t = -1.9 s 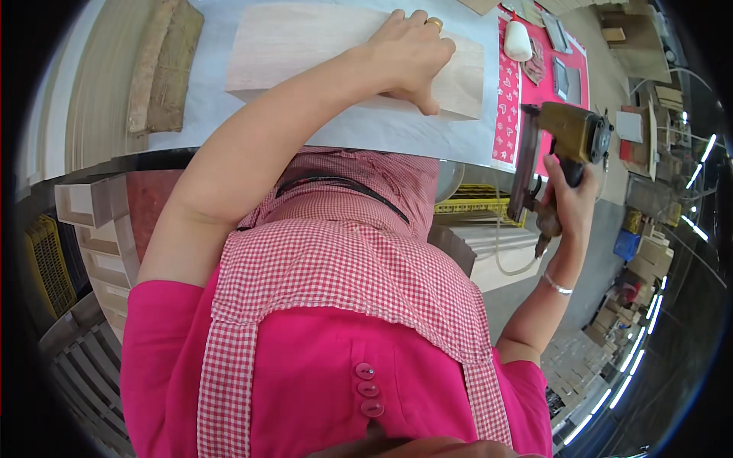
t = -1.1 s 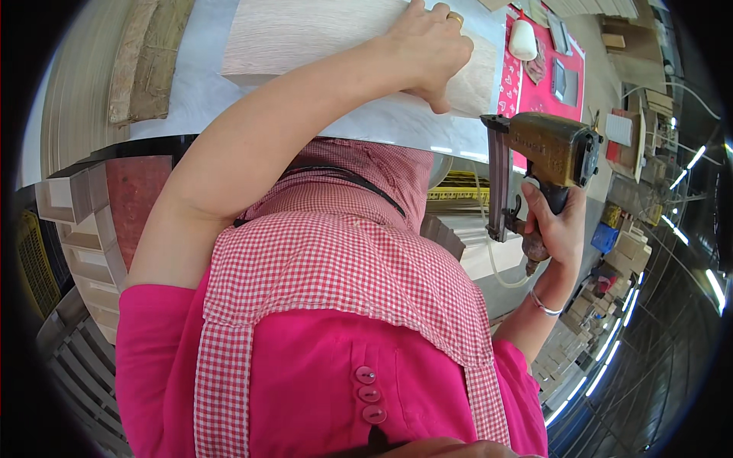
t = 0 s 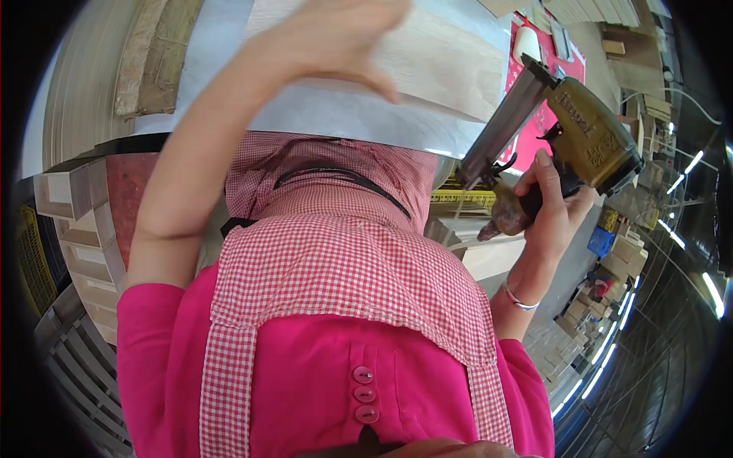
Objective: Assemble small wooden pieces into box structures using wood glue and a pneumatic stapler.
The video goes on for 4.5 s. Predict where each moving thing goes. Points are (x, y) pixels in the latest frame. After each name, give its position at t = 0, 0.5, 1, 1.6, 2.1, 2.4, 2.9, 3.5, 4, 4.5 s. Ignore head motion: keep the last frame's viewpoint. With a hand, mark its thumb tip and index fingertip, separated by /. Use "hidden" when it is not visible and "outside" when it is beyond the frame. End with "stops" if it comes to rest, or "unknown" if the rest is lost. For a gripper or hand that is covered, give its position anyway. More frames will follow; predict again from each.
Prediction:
pneumatic stapler: (561, 143) (528, 165) (515, 145) (524, 133) (446, 109) (450, 112) (458, 134) (537, 188) (517, 184) (521, 179)
long open wooden box: (407, 57) (377, 44) (377, 45) (360, 44) (367, 32) (374, 29) (303, 49) (385, 41) (387, 61) (388, 75)
left hand: (388, 100)/(384, 18) (320, 81)/(322, 10) (324, 81)/(325, 19) (303, 72)/(301, 15) (308, 81)/(315, 19) (318, 82)/(322, 22) (246, 146)/(218, 58) outside outside outside
right hand: (545, 149)/(549, 146) (503, 174)/(512, 170) (494, 159)/(502, 158) (494, 165)/(510, 145) (417, 152)/(436, 131) (419, 149)/(437, 133) (428, 169)/(447, 145) (515, 207)/(529, 196) (492, 208)/(509, 186) (499, 209)/(517, 178)

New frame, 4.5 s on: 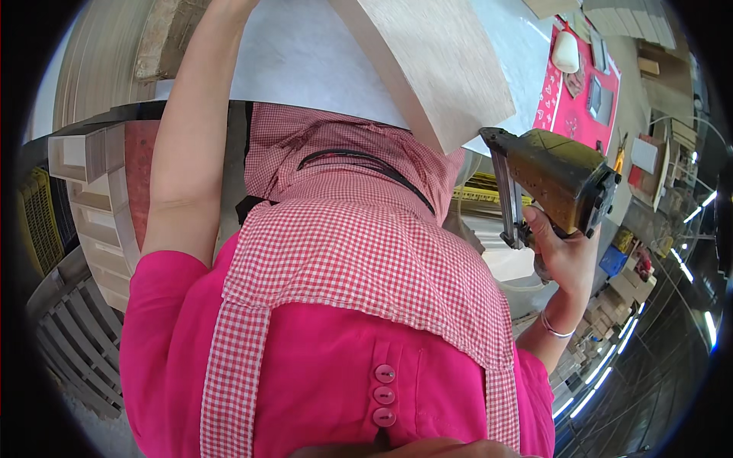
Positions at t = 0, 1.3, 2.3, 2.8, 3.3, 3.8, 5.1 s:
pneumatic stapler: (550, 185) (588, 177) (565, 165) (562, 160) (571, 157) (491, 157) (490, 75)
long open wooden box: (426, 63) (426, 59) (456, 55) (454, 55) (416, 55) (426, 49) hidden
left hand: outside (325, 105)/(304, 63) (368, 92)/(367, 49) (378, 98)/(376, 51) (349, 124)/(324, 11) (378, 106)/outside unknown
right hand: (525, 213)/(546, 185) (577, 181)/(577, 189) (544, 180)/(557, 171) (537, 179)/(549, 170) (536, 180)/(548, 168) (455, 193)/(477, 168) (455, 121)/(478, 106)

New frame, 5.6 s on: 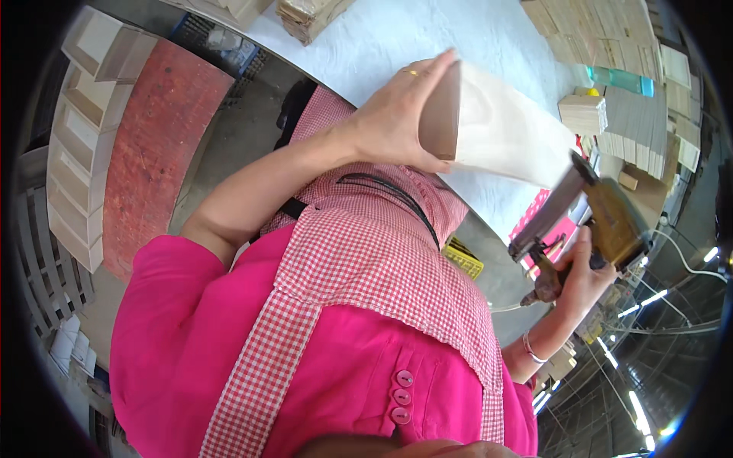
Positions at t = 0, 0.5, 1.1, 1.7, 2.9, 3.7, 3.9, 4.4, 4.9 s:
pneumatic stapler: (593, 227) (551, 217) (546, 216) hidden hidden (540, 218) stops
long open wooden box: (498, 124) (426, 62) (457, 98) (49, 182) hidden (74, 88) stops
small wooden end piece: hidden hidden hidden hidden hidden (573, 119) (569, 113) (560, 172) (550, 158)
left hand: (445, 164)/(447, 50) (317, 112)/(328, 148) (350, 128)/(368, 82) (80, 183)/(70, 178) (80, 136)/(85, 133) (127, 129)/(132, 129) unknown
right hand: (581, 230)/(581, 232) (534, 222)/(553, 220) (539, 206)/(546, 211) (559, 195)/(566, 205) (536, 159)/(547, 155) (562, 104)/(570, 130) (569, 106)/(581, 140) (549, 160)/(573, 185) (534, 149)/(563, 171)

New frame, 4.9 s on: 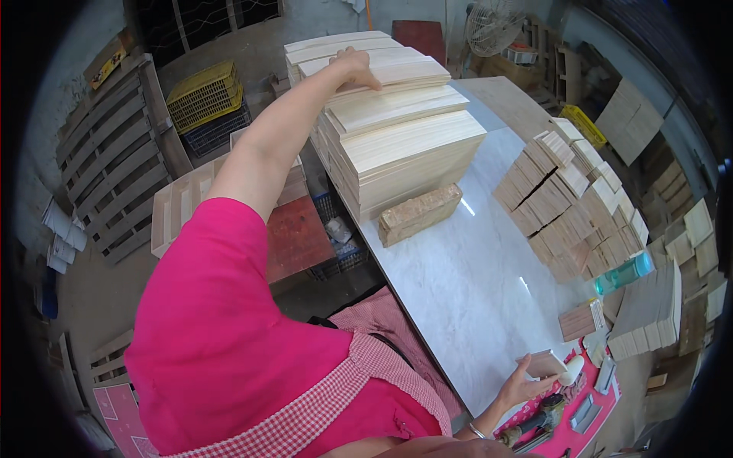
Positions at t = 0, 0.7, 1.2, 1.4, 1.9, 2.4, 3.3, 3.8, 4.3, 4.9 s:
long wooden side board: (384, 69) (518, 216) (441, 265) (436, 260) (459, 280) stops
small wooden end piece: (546, 364) (525, 382) (500, 368) (496, 362) (484, 340) (482, 339) (484, 335) stops
left hand: (381, 89)/(360, 67) (485, 206)/(496, 192) (422, 274)/(467, 251) (448, 321)/(489, 300) (461, 341)/(506, 318) (466, 343)/(509, 316) (463, 341)/(505, 315) stops
right hand: (531, 358)/(560, 374) (511, 377)/(540, 389) (481, 374)/(522, 361) (476, 371)/(517, 352) (466, 355)/(503, 328) (461, 348)/(498, 323) (460, 348)/(497, 321) (470, 348)/(496, 320) (472, 344)/(495, 318) (473, 341)/(511, 318)

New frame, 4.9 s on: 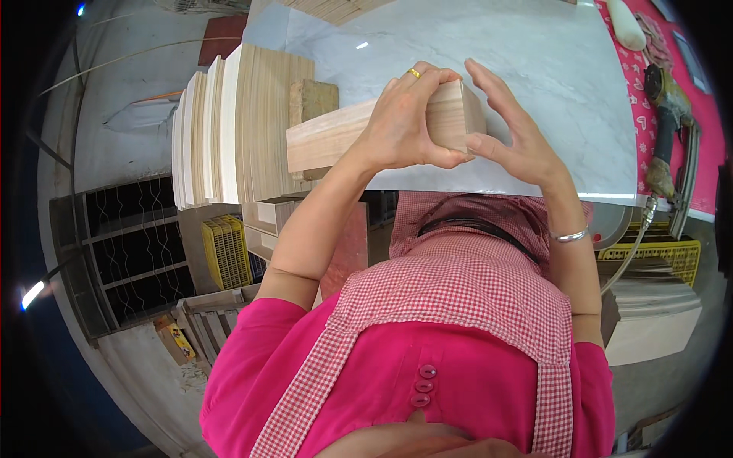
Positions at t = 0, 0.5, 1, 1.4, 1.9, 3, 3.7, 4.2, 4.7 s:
pneumatic stapler: (670, 124) (670, 124) (670, 124) (670, 124) (670, 124) (620, 96) (558, 111) (547, 73) (519, 37)
long wooden side board: (372, 128) (371, 133) (374, 130) (372, 133) (371, 137) (385, 114) (390, 119) (387, 122) (386, 124)
small wooden end piece: (473, 116) (471, 113) (476, 121) (476, 129) hidden (496, 106) (499, 108) (497, 110) (498, 117)
left hand: (457, 154)/(454, 82) (457, 155)/(453, 80) (459, 155)/(452, 79) (460, 165)/(454, 89) (473, 153)/(461, 77) (488, 137)/(475, 75) (491, 136)/(476, 87) (491, 140)/(465, 86) (492, 143)/(468, 89)
right hand: (461, 149)/(470, 71) (459, 217)/(471, 131) (499, 170)/(495, 130) (647, 34)/(649, 31) unknown

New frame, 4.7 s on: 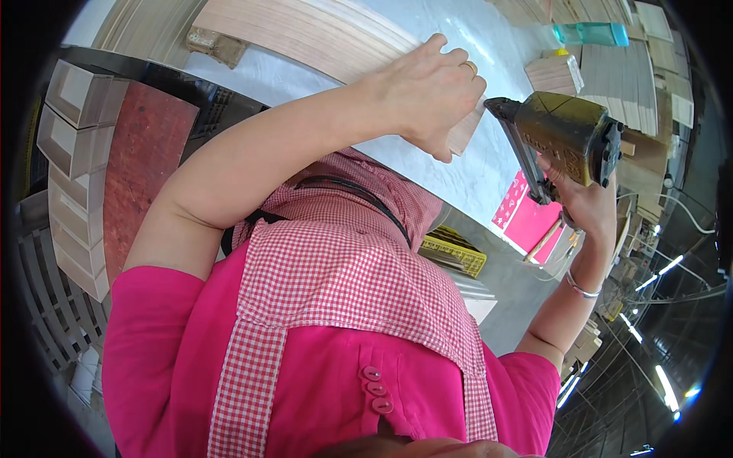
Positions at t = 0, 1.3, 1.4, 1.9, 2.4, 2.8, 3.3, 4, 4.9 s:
pneumatic stapler: (561, 140) (536, 198) (538, 194) (542, 209) stops
long wooden side board: (341, 44) (498, 21) (459, 24) (363, 92) (371, 87) (394, 77) (446, 88) (443, 84) (440, 82)
small wooden end piece: (551, 77) (551, 77) (551, 77) (552, 79) (509, 166) (476, 165) (457, 133) (467, 139) (478, 148)
left hand: (442, 141)/(458, 91) outside outside (330, 97)/(334, 94) (407, 191)/(440, 153) (426, 165)/(474, 125) (455, 159)/(501, 118) (454, 158)/(495, 116) (445, 159)/(491, 114)
right hand: (541, 163)/(553, 140) (521, 199)/(542, 196) (532, 176)/(555, 178) (529, 62)/(556, 100) (498, 159)/(504, 163) (457, 159)/(483, 150) (434, 132)/(482, 122) (429, 133)/(481, 122) (444, 156)/(503, 129)

